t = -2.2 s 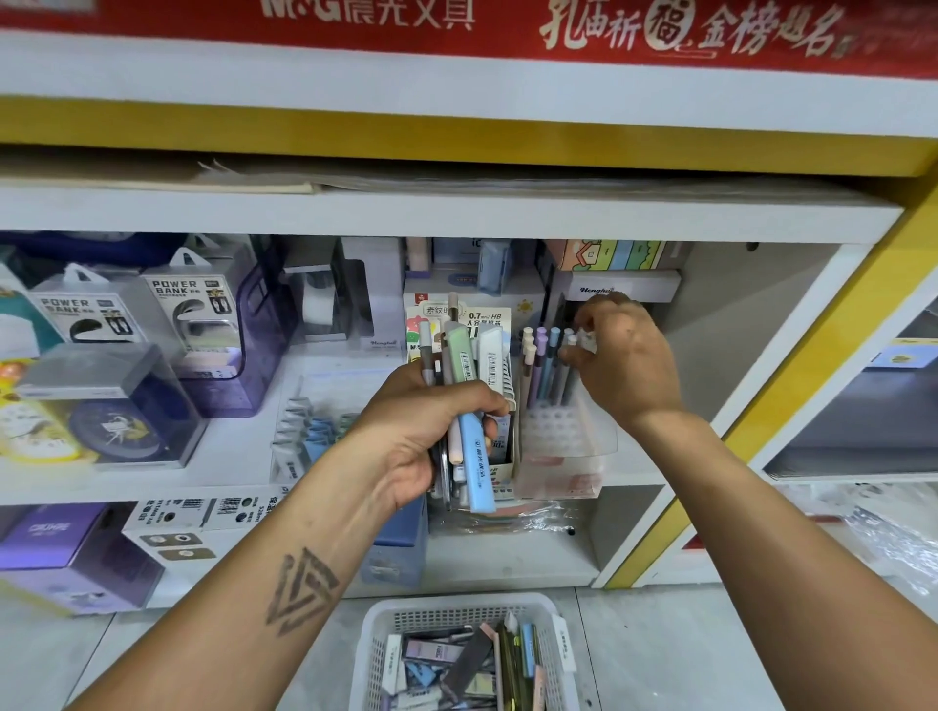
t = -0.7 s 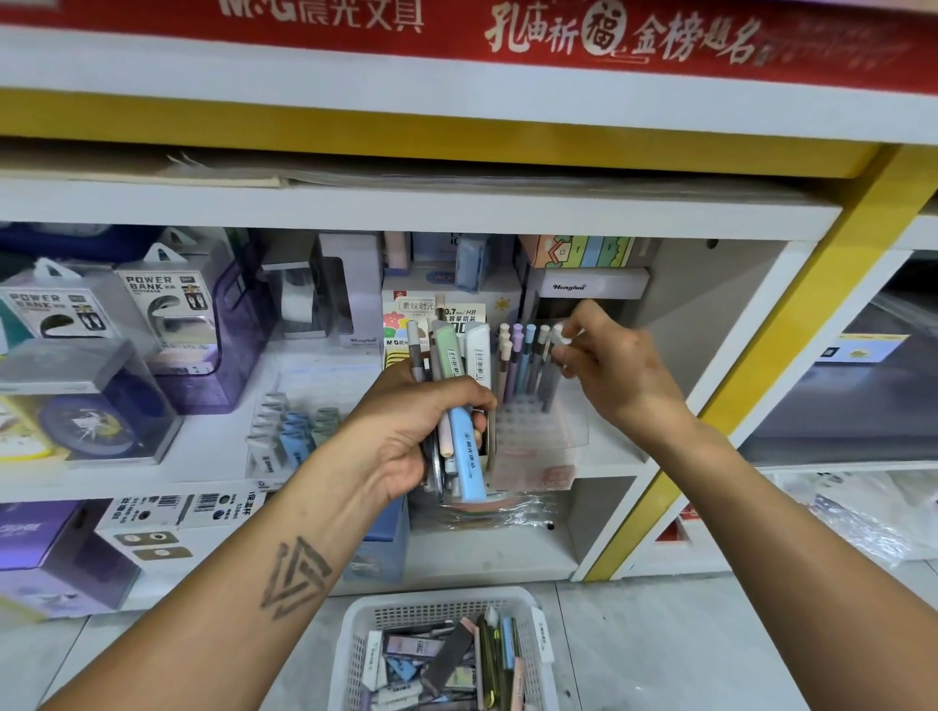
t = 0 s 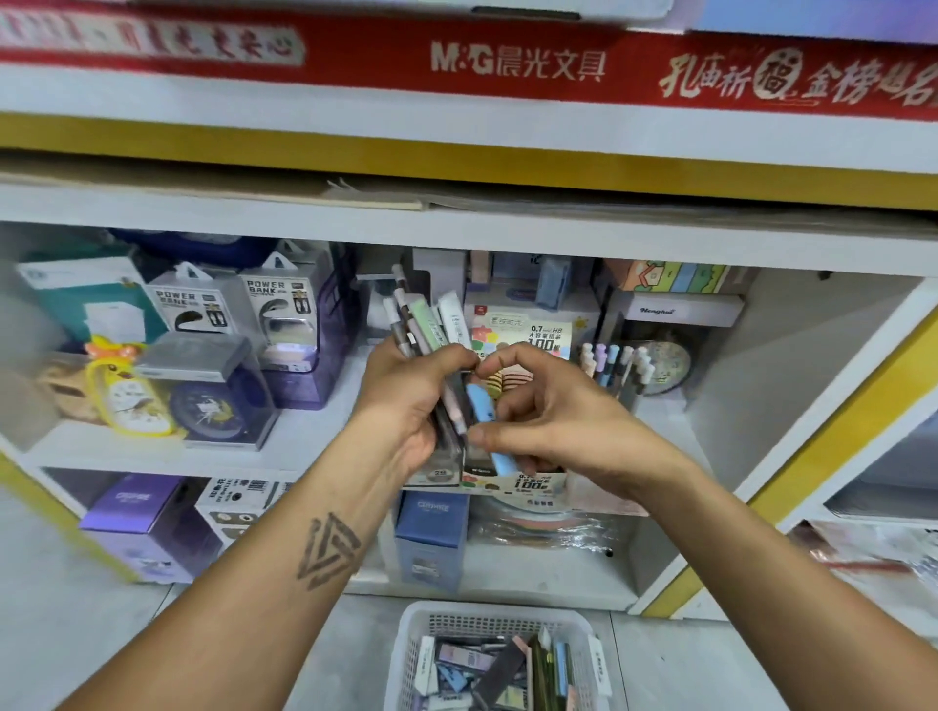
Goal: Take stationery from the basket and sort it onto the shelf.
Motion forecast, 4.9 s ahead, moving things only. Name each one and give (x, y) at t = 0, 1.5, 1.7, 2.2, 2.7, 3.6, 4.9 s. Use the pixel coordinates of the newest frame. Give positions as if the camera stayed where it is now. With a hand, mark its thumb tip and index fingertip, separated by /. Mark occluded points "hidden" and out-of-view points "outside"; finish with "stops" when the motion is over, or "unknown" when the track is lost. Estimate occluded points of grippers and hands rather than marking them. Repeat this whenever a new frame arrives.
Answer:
bunch of pens and pastel lead cases: (431, 367) (282, 399) (276, 404) (286, 402) (404, 399) (432, 395) (378, 373)
blue lead case: (491, 430) (387, 404) (384, 418) hidden hidden hidden hidden
white lead case: (456, 327) (310, 358) (306, 361) (324, 366) (466, 382) (565, 379) (510, 375)
blue pen: hidden hidden hidden hidden (436, 361) (459, 364) (404, 345)
green lead case: (427, 328) (280, 354) (278, 359) (293, 357) (412, 356) (437, 353) (381, 330)
left hand: (475, 367)/(467, 351) (320, 407)/(305, 376) (317, 411)/(306, 387) (331, 413)/(331, 410) (448, 410)/(441, 398) (473, 402)/(468, 390) (421, 375)/(414, 367)
right hand: (474, 434)/(480, 385) (407, 387)/(399, 378) (397, 394)/(392, 389) (390, 386)/(376, 378) (482, 351)/(486, 343) (588, 354)/(588, 351) (530, 395)/(530, 377)

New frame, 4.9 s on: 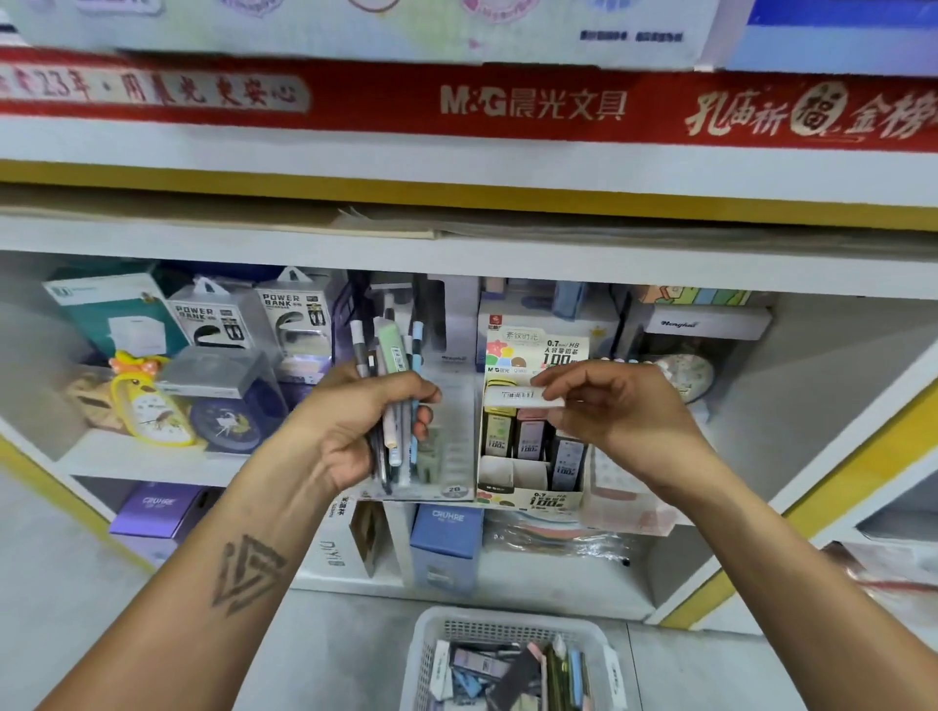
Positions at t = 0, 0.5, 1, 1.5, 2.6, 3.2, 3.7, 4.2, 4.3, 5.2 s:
bunch of pens and pastel lead cases: (390, 396) (334, 398) (322, 408) (330, 419) (506, 451) (549, 458) (546, 452) (543, 446) (550, 450) (565, 473)
white lead case: (523, 396) (468, 398) (456, 443) (448, 460) hidden hidden hidden hidden hidden hidden
blue pen: (416, 367) (358, 363) (345, 372) (358, 382) (640, 396) (634, 399) hidden hidden hidden hidden
grey pen with white cap: hidden hidden hidden hidden hidden (593, 439) (595, 421) (677, 406) (665, 404) hidden
green lead case: (393, 352) (335, 347) (322, 364) (333, 371) (518, 391) (563, 409) (560, 404) (556, 396) (565, 398) (588, 421)
left hand: (433, 397)/(426, 389) (381, 391)/(371, 384) (364, 417)/(360, 405) (373, 426)/(376, 424) (554, 457)/(558, 445) (598, 475)/(601, 466) (597, 464)/(600, 460) (592, 452)/(599, 441) (595, 454)/(595, 448) (617, 488)/(637, 469)
right hand: (544, 417)/(544, 399) (498, 384)/(496, 376) (469, 430)/(460, 423) (453, 448)/(442, 448) (661, 368)/(668, 360) (659, 378)/(660, 385) (609, 371)/(603, 389) (714, 357)/(721, 345) (695, 372)/(701, 362) (641, 370)/(629, 373)

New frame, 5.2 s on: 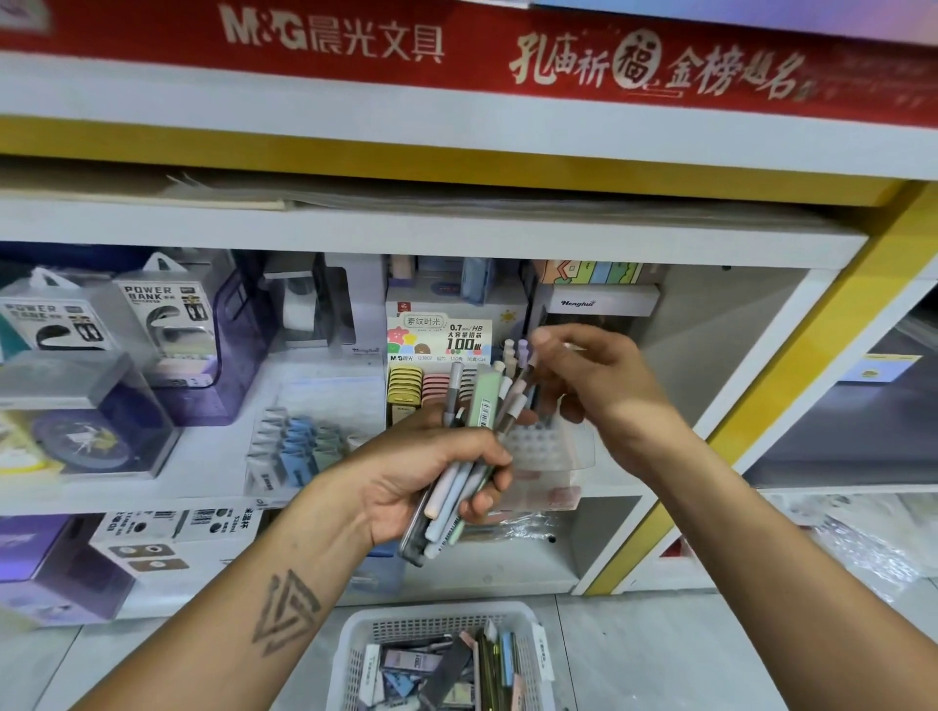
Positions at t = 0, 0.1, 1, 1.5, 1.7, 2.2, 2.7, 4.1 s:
bunch of pens and pastel lead cases: (462, 457) (467, 462) (435, 446) (455, 448) (456, 449) (463, 454) (467, 453) (476, 459)
grey pen with white cap: hidden hidden (466, 424) (525, 426) (584, 398) (572, 402) (557, 398) hidden
white and grey pen: hidden hidden hidden hidden (469, 468) (476, 463) (483, 467) (569, 409)
pale pink pen: hidden hidden hidden (450, 467) (456, 468) (461, 473) (473, 457) (494, 461)
green lead case: (484, 402) (487, 406) (449, 394) (461, 385) (462, 385) (472, 397) (473, 405) (488, 414)
left hand: (511, 467)/(533, 446) (512, 475)/(522, 459) (487, 452)/(499, 431) (505, 432)/(514, 421) (497, 439)/(513, 431) (509, 446)/(507, 443) (515, 453)/(514, 449) (523, 446)/(532, 440)
right hand: (537, 348)/(527, 352) (551, 348)/(543, 347) (520, 387)/(524, 395) (565, 353)/(559, 353) (620, 336)/(623, 330) (591, 363)/(596, 368) (579, 371)/(580, 378) (584, 376)/(597, 382)

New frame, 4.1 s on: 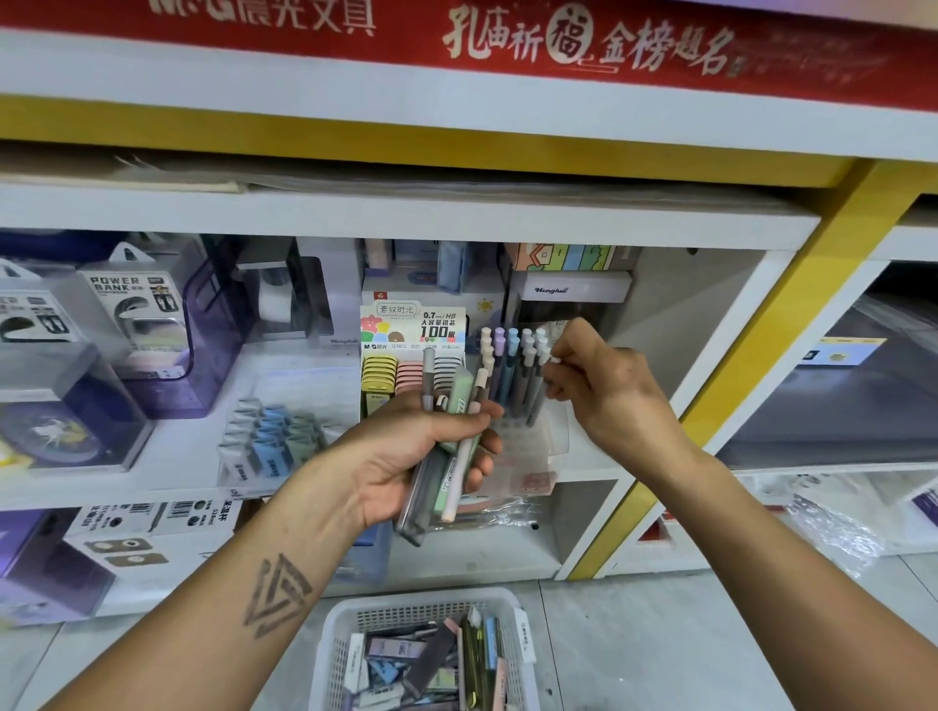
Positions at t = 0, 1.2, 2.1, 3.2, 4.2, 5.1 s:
bunch of pens and pastel lead cases: (447, 444) (406, 435) (373, 440) (154, 442) (184, 457) (193, 444)
pale pink pen: (465, 446) (493, 396) hidden hidden hidden hidden
green lead case: (459, 399) (427, 399) (458, 374) (304, 392) hidden hidden
green lead case: hidden (416, 467) (387, 451) (188, 447) (224, 439) (293, 410)
lead box with white cap: hidden (393, 476) (359, 471) (155, 473) (191, 486) (206, 467)
grey pen with white cap: (428, 388) (387, 379) (353, 395) (109, 424) (162, 419) (175, 428)
left hand: (492, 430)/(503, 424) (444, 408)/(460, 409) (408, 414)/(425, 401) (185, 422)/(182, 395) (226, 418)/(243, 396) (204, 389)/(217, 392)
right hand: (554, 361)/(566, 366) (506, 362)/(514, 360) (472, 359)/(476, 348) (330, 375)/(321, 365) (240, 406)/(225, 388) (306, 386)/(305, 393)

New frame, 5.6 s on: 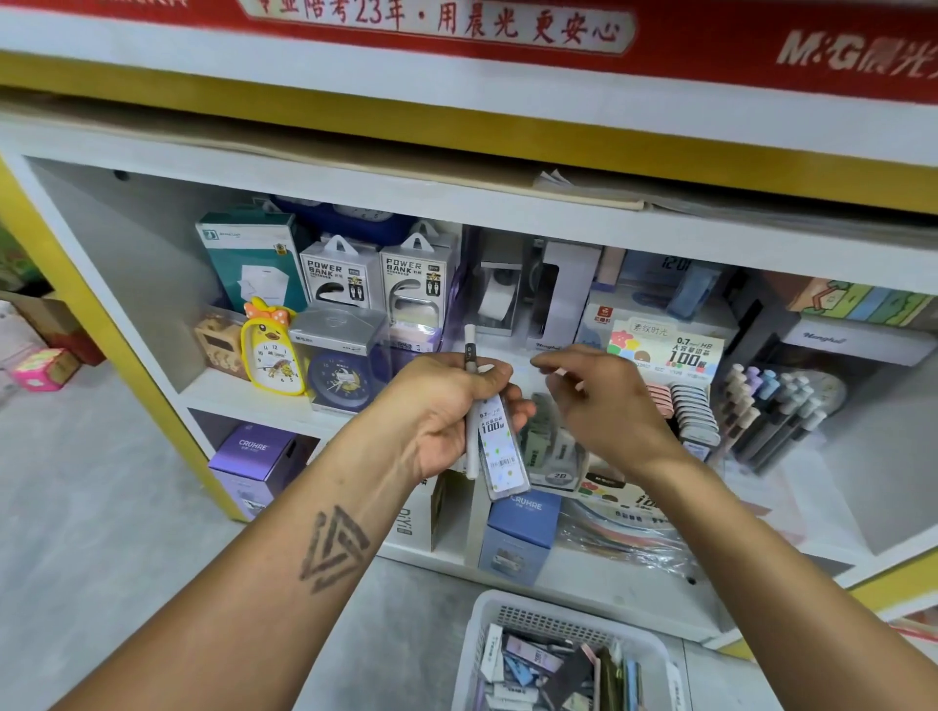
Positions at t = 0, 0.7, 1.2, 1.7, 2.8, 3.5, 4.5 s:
lead box with white cap: (500, 444) (720, 409) (705, 457) (690, 470) stops
grey pen with white cap: (471, 402) (618, 417) (613, 439) (673, 479) (808, 448) hidden hidden
bunch of yellow and dark lead boxes: hidden hidden hidden hidden hidden outside (601, 681)
left hand: (512, 376)/(510, 375) (656, 398)/(667, 385) (627, 413)/(656, 422) (722, 456)/(702, 431) (736, 499)/(725, 498) (688, 615)/(691, 602) (552, 706)/(558, 652)
right hand: (556, 375)/(534, 359) (749, 386)/(759, 361) (741, 437)/(742, 424) (726, 406)/(718, 385) (834, 419)/(851, 431) (766, 570)/(730, 557) (618, 707)/(634, 693)

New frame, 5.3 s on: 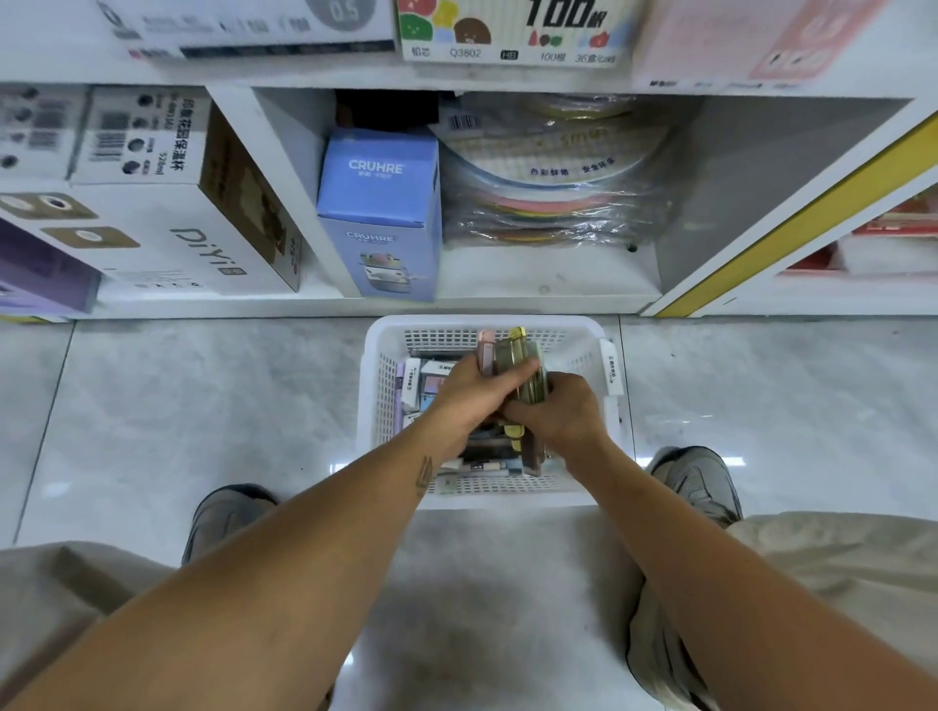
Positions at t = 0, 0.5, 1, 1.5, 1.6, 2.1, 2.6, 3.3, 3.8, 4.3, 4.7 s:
bunch of yellow and dark lead boxes: (513, 388) (477, 403) (476, 389) (530, 313) (553, 278) hidden hidden hidden hidden hidden hidden
blue lead case: (532, 380) (513, 388) (527, 394) (541, 399) stops
green lead case: hidden hidden (507, 346) (620, 201) (661, 136) hidden outside outside hidden hidden hidden
lead box with yellow cap: hidden (499, 417) (497, 402) (585, 339) (618, 303) outside outside outside outside hidden outside
left hand: (539, 363)/(529, 371) (511, 405)/(504, 390) (520, 395)/(514, 369) (611, 333)/(614, 291) (648, 284)/(642, 237) unknown
right hand: (502, 410)/(515, 407) (525, 405)/(517, 390) (507, 370)/(517, 369) (598, 234)/(602, 277) (655, 161)/(639, 227) unknown

